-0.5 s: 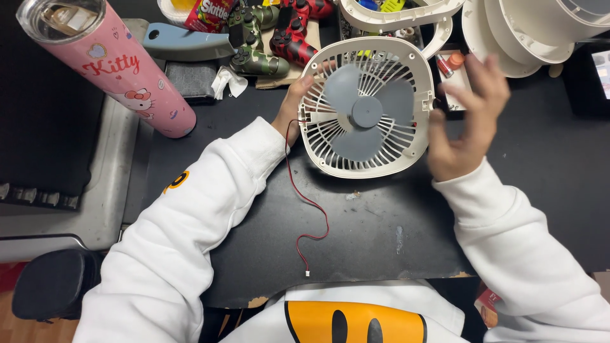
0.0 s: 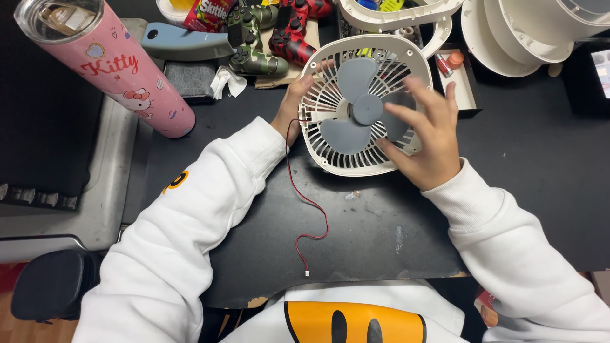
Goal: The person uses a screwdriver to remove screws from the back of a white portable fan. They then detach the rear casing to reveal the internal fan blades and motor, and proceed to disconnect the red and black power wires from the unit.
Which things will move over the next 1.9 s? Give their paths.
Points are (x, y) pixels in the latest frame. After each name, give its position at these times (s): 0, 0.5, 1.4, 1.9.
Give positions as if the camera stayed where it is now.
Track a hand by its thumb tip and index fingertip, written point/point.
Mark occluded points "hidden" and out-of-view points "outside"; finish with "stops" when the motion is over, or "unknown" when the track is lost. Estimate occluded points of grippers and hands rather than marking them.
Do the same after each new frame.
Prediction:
left hand: (314, 74)/(335, 61) (315, 73)/(338, 63) (311, 72)/(338, 58) (307, 90)/(332, 60)
right hand: (376, 138)/(388, 108) (365, 157)/(378, 114) (386, 129)/(383, 122) (369, 111)/(369, 111)

